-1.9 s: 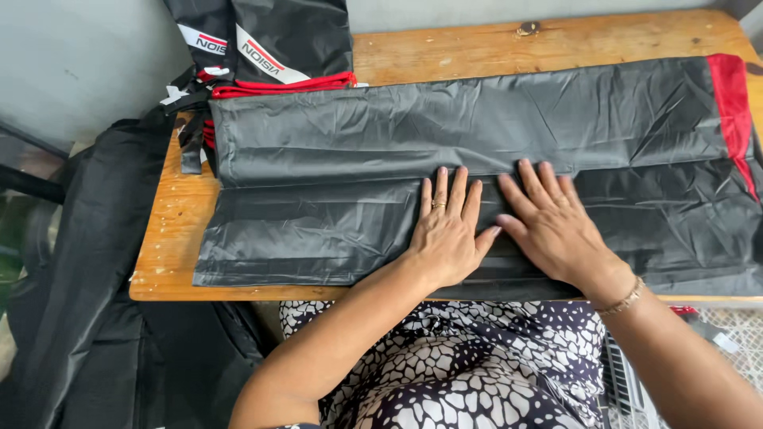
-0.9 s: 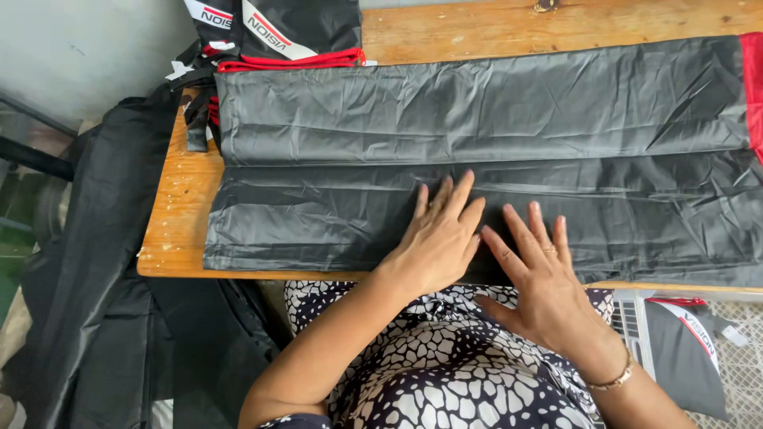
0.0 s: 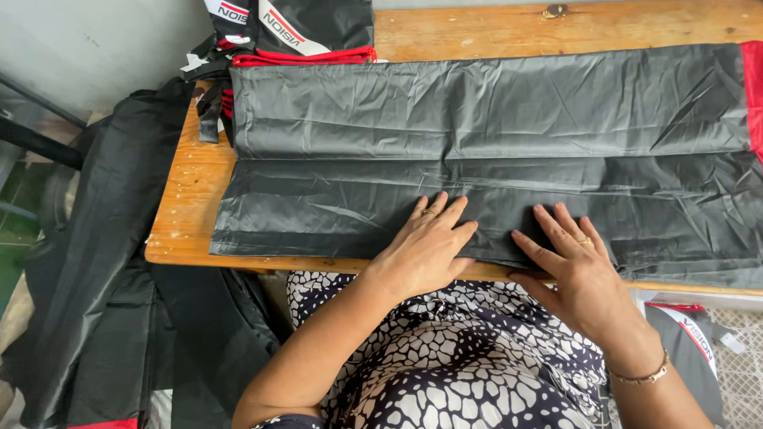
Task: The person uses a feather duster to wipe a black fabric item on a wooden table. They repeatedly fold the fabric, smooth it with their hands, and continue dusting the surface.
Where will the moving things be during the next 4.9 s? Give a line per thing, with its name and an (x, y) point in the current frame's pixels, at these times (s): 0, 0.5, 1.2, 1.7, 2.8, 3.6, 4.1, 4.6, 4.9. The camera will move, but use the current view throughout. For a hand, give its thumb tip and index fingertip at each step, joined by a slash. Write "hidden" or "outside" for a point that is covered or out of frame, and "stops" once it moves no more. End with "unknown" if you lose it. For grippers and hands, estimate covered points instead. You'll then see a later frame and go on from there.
black fabric with red trim: (501, 164) (501, 164) (490, 175) (495, 174) (504, 170) (500, 171) (493, 176) (499, 186) (501, 196)
left hand: (470, 263)/(474, 224) (434, 237)/(448, 234) (435, 169)/(412, 143) (436, 145)/(405, 147) (481, 160)/(477, 127) (474, 150)/(430, 121) (448, 154)/(416, 131) (457, 158)/(430, 154) (447, 159)/(424, 154)
right hand: (515, 281)/(514, 236) (553, 252)/(534, 233) (513, 146)/(568, 145) (502, 138)/(537, 137) (479, 160)/(480, 128) (538, 162)/(556, 121) (528, 150)/(521, 117) (542, 162)/(534, 95) (549, 139)/(550, 129)

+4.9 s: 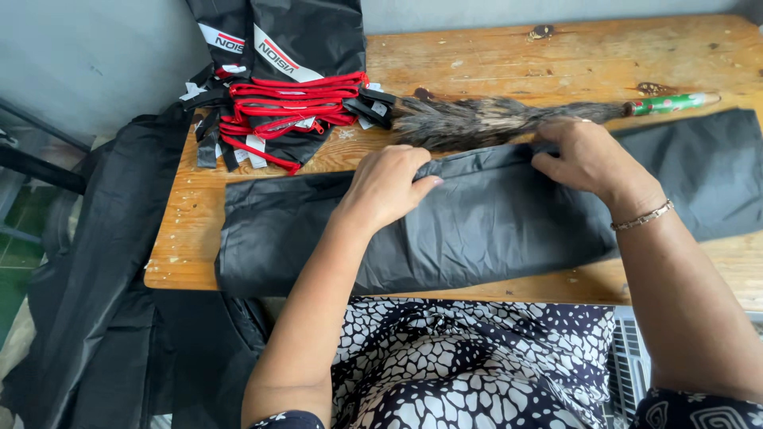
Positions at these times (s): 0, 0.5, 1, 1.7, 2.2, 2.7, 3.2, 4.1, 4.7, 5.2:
black fabric with red trim: (495, 214) (502, 226) (503, 227) (501, 231) (500, 237) (501, 233) (499, 214) (491, 224) (498, 242) (488, 188)
left hand: (439, 180)/(417, 176) (412, 189)/(411, 180) (393, 191)/(409, 194) (407, 207)/(421, 210) (404, 217)/(416, 219) (404, 204)/(400, 187) (428, 199)/(406, 167) (418, 216)/(412, 192) (426, 251)/(405, 226) (403, 197)/(416, 192)
right hand: (540, 157)/(541, 147) (553, 176)/(556, 148) (553, 194)/(550, 181) (577, 186)/(543, 153) (565, 214)/(574, 199) (596, 176)/(598, 150) (559, 158)/(561, 156) (518, 198)/(511, 156) (523, 213)/(529, 185) (610, 184)/(617, 187)

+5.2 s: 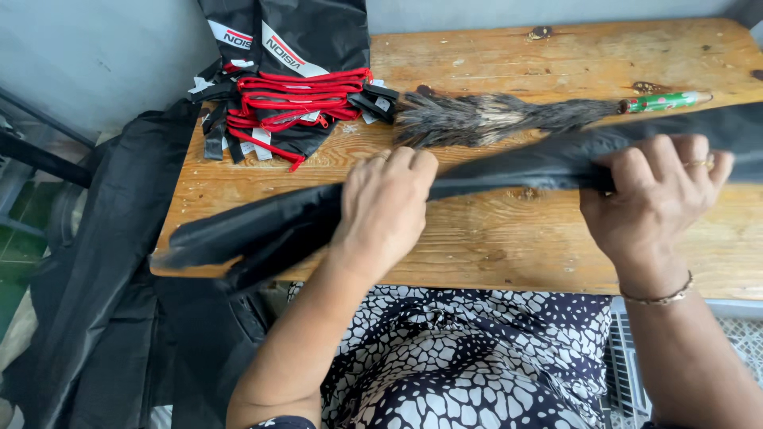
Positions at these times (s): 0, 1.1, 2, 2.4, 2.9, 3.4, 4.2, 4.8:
black fabric with red trim: (489, 176) (489, 198) (498, 199) (499, 198) (499, 210) (494, 209) stops
left hand: (406, 185)/(418, 179) (470, 245)/(457, 236) (507, 220)/(489, 191) (494, 226)/(468, 199) (472, 218)/(448, 213) (406, 218)/(394, 226) (386, 248)/(375, 268) (458, 189)/(447, 144)
right hand: (607, 173)/(613, 175) (539, 220)/(526, 194) (550, 200)/(543, 186) (564, 198)/(561, 187) (531, 265)/(526, 234) (531, 263)/(526, 236) (535, 267)/(528, 238) (504, 281)/(525, 237)

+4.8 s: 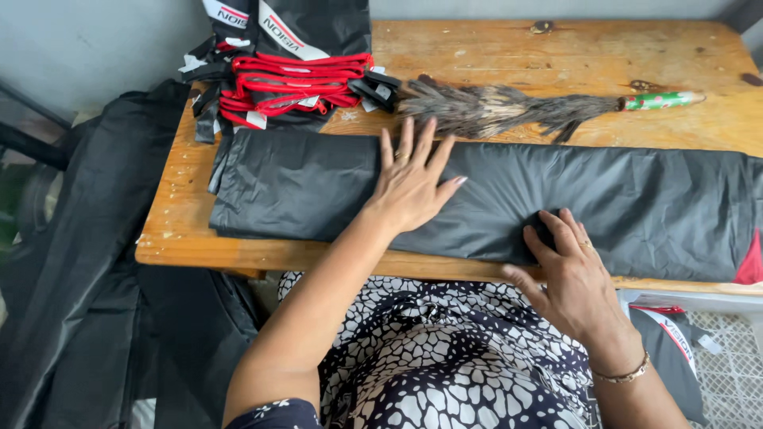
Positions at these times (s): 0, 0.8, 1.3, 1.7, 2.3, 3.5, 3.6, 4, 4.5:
feather duster with green handle: (546, 108) (546, 108) (546, 108) (546, 108) (546, 108) (549, 108) (564, 88) (561, 222) (659, 241)
left hand: (462, 181)/(452, 135) (454, 194)/(443, 149) (447, 197)/(441, 150) (454, 189)/(443, 144) (454, 191)/(443, 146) (453, 181)/(441, 140) (452, 182)/(441, 140) (456, 186)/(435, 160) (447, 189)/(432, 148)
right hand: (507, 274)/(528, 231) (574, 174)/(610, 144) (432, 209)/(447, 157) (552, 177)/(599, 140) (540, 197)/(561, 150) (504, 111)/(482, 99) (510, 92)/(482, 59) (490, 184)/(464, 153) (626, 176)/(624, 167)

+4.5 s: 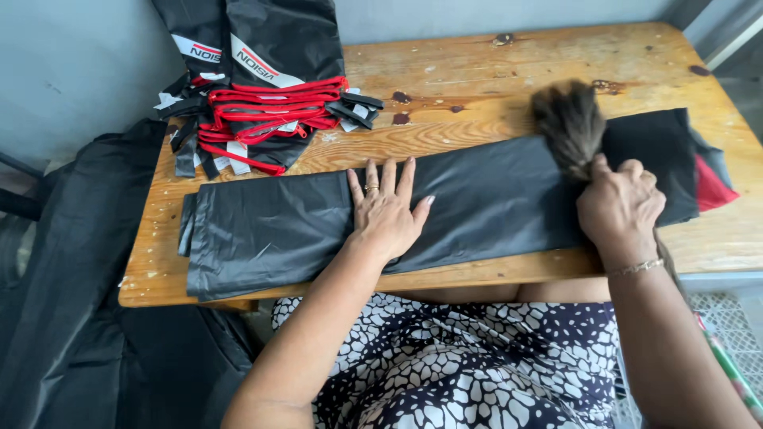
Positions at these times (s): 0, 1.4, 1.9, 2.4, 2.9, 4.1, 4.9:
black fabric with red trim: (465, 205) (404, 211) (408, 209) (401, 207) (400, 208) (408, 204) (408, 204)
feather duster with green handle: (638, 226) (579, 193) (605, 186) (606, 196) (547, 213) (478, 238) (487, 230)
left hand: (429, 199)/(409, 161) (488, 185)/(463, 141) (487, 181)/(462, 138) (487, 183)/(463, 138) (485, 186)/(461, 145) (409, 134)/(388, 117) (391, 134)/(368, 116)
right hand: (597, 168)/(594, 160) (569, 156)/(569, 133) (581, 133)/(587, 135) (582, 149)/(575, 144) (521, 160)/(523, 158) (452, 191)/(441, 170) (457, 160)/(457, 168)

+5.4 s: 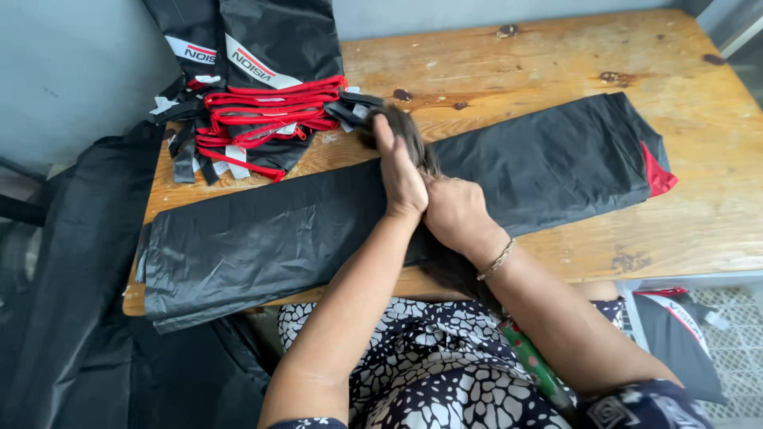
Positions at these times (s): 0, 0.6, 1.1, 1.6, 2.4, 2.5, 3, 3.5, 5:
black fabric with red trim: (411, 209) (411, 209) (411, 209) (411, 209) (411, 209) (411, 209) (411, 209) (411, 209) (434, 199)
feather duster with green handle: (465, 256) (482, 257) (564, 226) (572, 226) (541, 241) (486, 268) (569, 226) (591, 242) (589, 241)
left hand: (396, 138)/(377, 116) (404, 140)/(390, 115) (408, 138)/(394, 114) (408, 136)/(392, 112) (410, 134)/(396, 112) (413, 135)/(399, 114) (416, 137)/(403, 115) (415, 136)/(403, 114) (406, 182)/(382, 164)
right hand: (427, 194)/(426, 193) (448, 190)/(450, 186) (553, 141)/(557, 145) (557, 140)/(564, 150) (522, 159)/(529, 148) (454, 195)/(456, 180) (570, 151)/(570, 155) (585, 168)/(583, 168) (593, 180)/(592, 174)

